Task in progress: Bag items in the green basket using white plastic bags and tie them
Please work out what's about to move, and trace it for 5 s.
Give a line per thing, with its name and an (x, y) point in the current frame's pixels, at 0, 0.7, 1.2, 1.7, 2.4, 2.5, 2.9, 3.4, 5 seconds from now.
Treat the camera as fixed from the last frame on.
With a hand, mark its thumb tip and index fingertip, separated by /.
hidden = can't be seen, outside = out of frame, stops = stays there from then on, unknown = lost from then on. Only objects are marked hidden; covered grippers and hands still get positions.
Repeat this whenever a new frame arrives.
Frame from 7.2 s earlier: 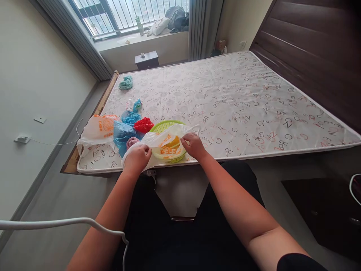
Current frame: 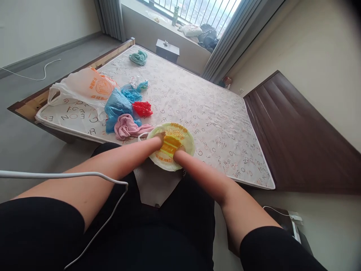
white plastic bag with yellow-orange print: hidden (177, 138) (178, 135) (179, 135) (178, 134) (179, 133) (180, 131) (177, 128) (183, 134)
green plastic basket: (171, 148) (171, 148) (181, 143) (185, 142) (187, 141) (187, 140) (187, 141) (185, 141) (192, 146)

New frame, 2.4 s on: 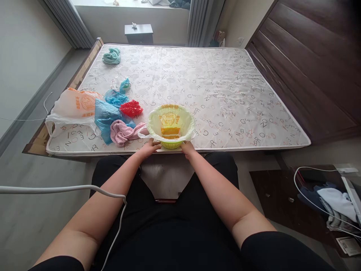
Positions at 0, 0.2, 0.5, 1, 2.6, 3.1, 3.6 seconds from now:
white plastic bag with yellow-orange print: (171, 124) (171, 122) (171, 120) (166, 118) (174, 122) (173, 128) (175, 124)
green plastic basket: (171, 130) (171, 129) (171, 130) (167, 131) (172, 135) (165, 133) (165, 135)
left hand: (164, 146)/(159, 137) (164, 146)/(160, 136) (161, 144)/(159, 133) (158, 139)/(156, 129) (160, 138)/(158, 131) (148, 131)/(153, 128) (148, 130)/(152, 130)
right hand: (179, 145)/(179, 138) (179, 144)/(179, 139) (181, 141)/(182, 135) (179, 134)/(183, 131) (195, 129)/(188, 129) (190, 127)/(182, 126) (187, 132)/(184, 130)

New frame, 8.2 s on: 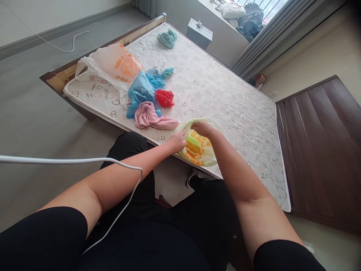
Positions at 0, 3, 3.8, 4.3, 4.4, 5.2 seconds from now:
white plastic bag with yellow-orange print: (199, 146) (207, 138) stops
right hand: (195, 128)/(193, 129) (158, 171)/(156, 169) stops

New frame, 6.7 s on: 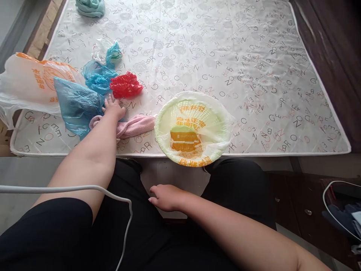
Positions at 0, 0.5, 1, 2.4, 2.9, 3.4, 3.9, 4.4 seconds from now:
crumpled red plastic bag: (126, 85) (126, 85) (123, 87) (188, 135) stops
left hand: (126, 109)/(119, 99) (126, 108)/(125, 100) (108, 99)/(107, 96) (149, 157)/(154, 155) (168, 165)/(168, 163) (161, 164)/(163, 163) (164, 145)/(163, 147) (168, 147)/(162, 145)
right hand: (148, 202)/(150, 196) (148, 202)/(150, 196) (149, 202)/(149, 197) (164, 190)/(164, 181) (167, 175)/(163, 172) unknown

